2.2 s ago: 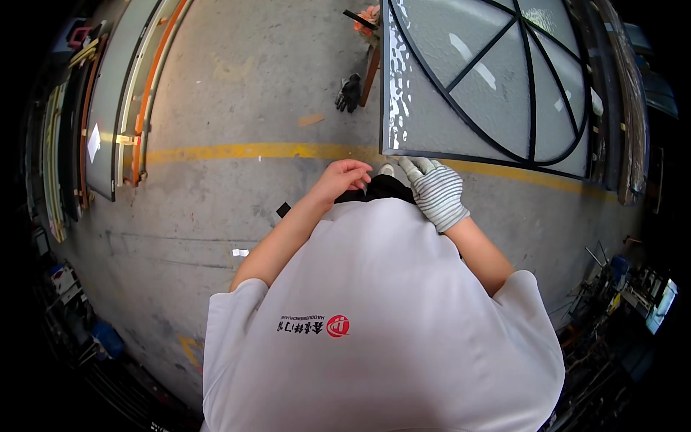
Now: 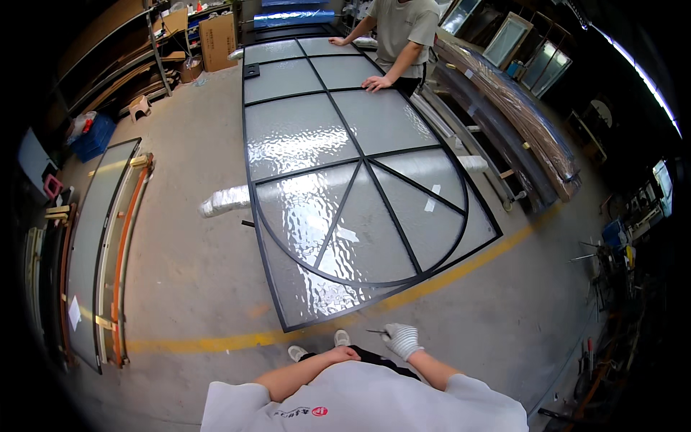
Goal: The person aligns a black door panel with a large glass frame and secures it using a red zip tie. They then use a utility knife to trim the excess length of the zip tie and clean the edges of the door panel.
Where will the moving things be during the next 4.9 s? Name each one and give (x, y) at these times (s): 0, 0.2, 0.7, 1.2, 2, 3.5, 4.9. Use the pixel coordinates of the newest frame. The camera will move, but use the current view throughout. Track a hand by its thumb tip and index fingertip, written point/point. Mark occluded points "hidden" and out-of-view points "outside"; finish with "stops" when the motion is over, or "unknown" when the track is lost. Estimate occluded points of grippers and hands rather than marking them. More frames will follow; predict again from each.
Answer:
utility knife with red lanyard: (380, 332) (425, 343) (426, 352) (427, 361) (381, 346) (368, 334) (331, 300)
clear plastic film strip: hidden hidden hidden (407, 376) (370, 320) (256, 338) (238, 346)
left hand: (360, 360)/(359, 361) (337, 352)/(337, 354) (327, 335)/(327, 339) (376, 340)/(377, 322) (365, 333)/(372, 312) (247, 337)/(246, 336) (243, 344)/(231, 340)
right hand: (376, 334)/(380, 332) (421, 344)/(426, 343) outside (425, 369)/(424, 366) (375, 344)/(372, 344) (360, 338)/(362, 346) (322, 306)/(323, 308)

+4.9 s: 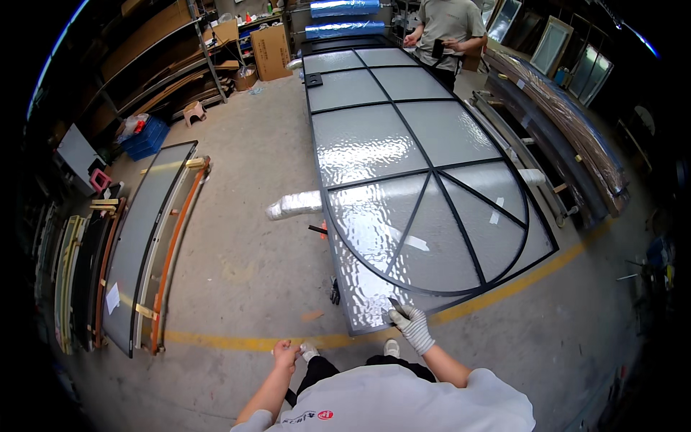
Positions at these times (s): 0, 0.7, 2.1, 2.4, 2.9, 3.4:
utility knife with red lanyard: (398, 308) (347, 247) (372, 178) (363, 187) (375, 145) (347, 95)
clear plastic film strip: (294, 349) (226, 316) (243, 143) (263, 133) (294, 98) hidden
left hand: (299, 347)/(288, 343) (223, 308)/(224, 303) (241, 141)/(243, 143) (261, 126)/(262, 133) (288, 88)/(285, 93) (328, 67)/(329, 64)
right hand: (389, 314)/(389, 316) (341, 250)/(345, 255) (364, 176)/(370, 185) (358, 183)/(364, 193) (372, 142)/(372, 150) (343, 94)/(345, 99)

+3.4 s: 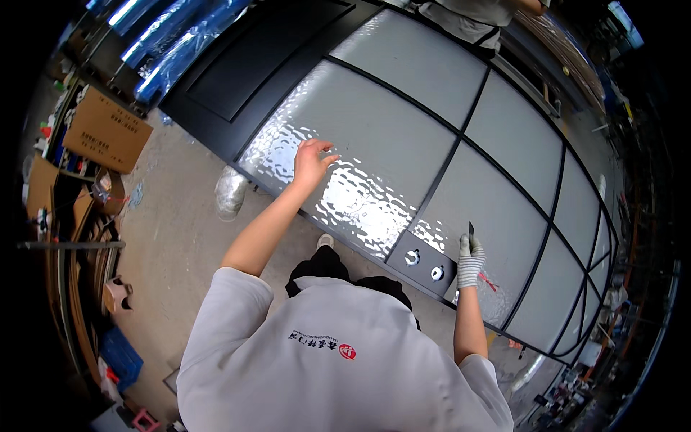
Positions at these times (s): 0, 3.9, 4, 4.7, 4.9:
utility knife with red lanyard: (472, 235) (271, 137) (272, 137) (198, 92) (206, 82)
left hand: (335, 160)/(330, 149) (100, 199)/(102, 204) (101, 194)/(103, 199) (128, 118)/(128, 121) (138, 91)/(138, 95)
right hand: (465, 238)/(465, 237) (264, 136)/(277, 139) (264, 136)/(277, 139) (194, 99)/(203, 91) (201, 89)/(210, 83)

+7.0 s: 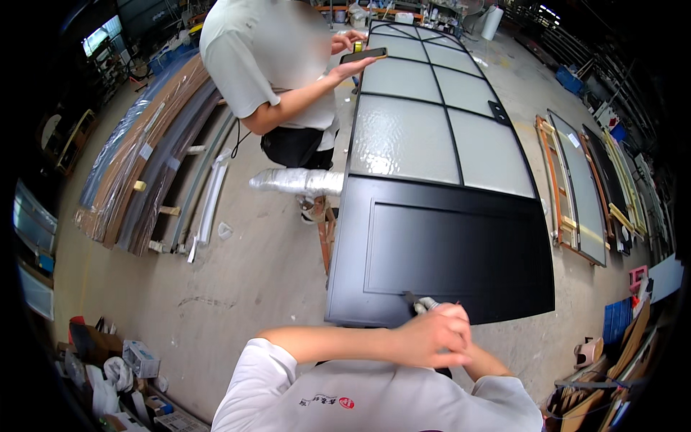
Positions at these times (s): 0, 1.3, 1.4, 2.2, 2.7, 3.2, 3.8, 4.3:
utility knife with red lanyard: (413, 300) (427, 268) (433, 250) (363, 184) (352, 182) stops
left hand: (460, 363)/(455, 353) (506, 352)/(505, 347) (500, 360)/(500, 356) (353, 227)/(335, 208) stops
right hand: (412, 310)/(413, 309) (431, 272)/(432, 270) (437, 255)/(439, 254) (368, 191)/(368, 183) (356, 188)/(357, 179) stops

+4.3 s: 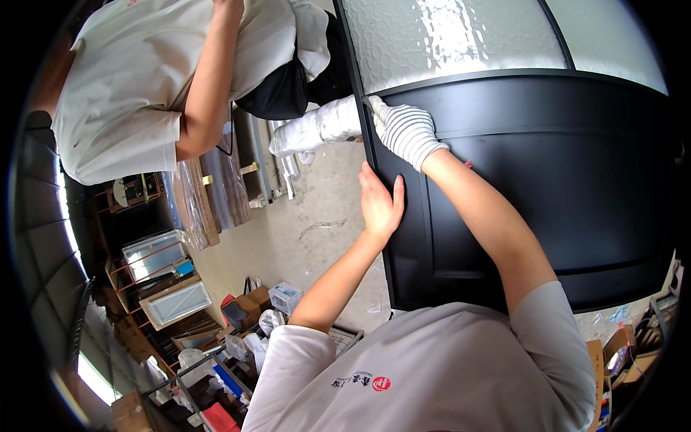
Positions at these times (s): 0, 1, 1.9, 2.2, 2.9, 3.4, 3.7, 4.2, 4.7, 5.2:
utility knife with red lanyard: (370, 106) (375, 109) (382, 110) (367, 107) (381, 112) (389, 158) (476, 248) (473, 320) (498, 346) (530, 332)
left hand: (399, 178)/(365, 161) (400, 178)/(367, 160) (400, 179)/(367, 161) (399, 179)/(365, 162) (400, 179)/(366, 161) (398, 181)/(364, 160) (394, 165)/(361, 149) (405, 187)/(373, 163) (468, 266)/(459, 238) (470, 268)/(462, 242)
right hand: (381, 116)/(378, 101) (380, 120)/(383, 102) (380, 113)/(376, 107) (379, 115)/(370, 108) (378, 113)/(371, 106) (393, 168)/(387, 159) (464, 260)/(463, 269) (465, 332)/(464, 327) (494, 359)/(495, 347) (526, 346)/(526, 338)

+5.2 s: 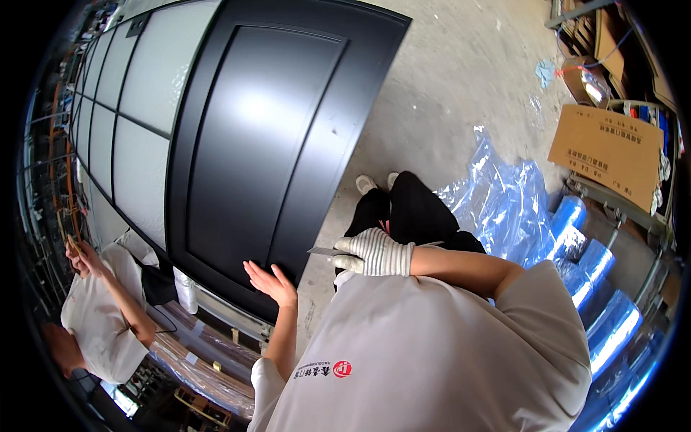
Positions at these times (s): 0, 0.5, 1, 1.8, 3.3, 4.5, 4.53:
utility knife with red lanyard: (326, 252) (306, 175) (303, 136) (193, 227) (183, 261) (182, 255) (182, 255)
left hand: (273, 265)/(249, 261) (280, 262)/(251, 260) (290, 258)/(260, 257) (224, 281)/(214, 292) (228, 279)/(223, 288) stops
right hand: (337, 263)/(344, 255) (308, 190)/(317, 185) (303, 144)/(315, 147) (195, 229)/(199, 224) (180, 260)/(183, 264) (183, 258)/(189, 256) (183, 258)/(188, 256)

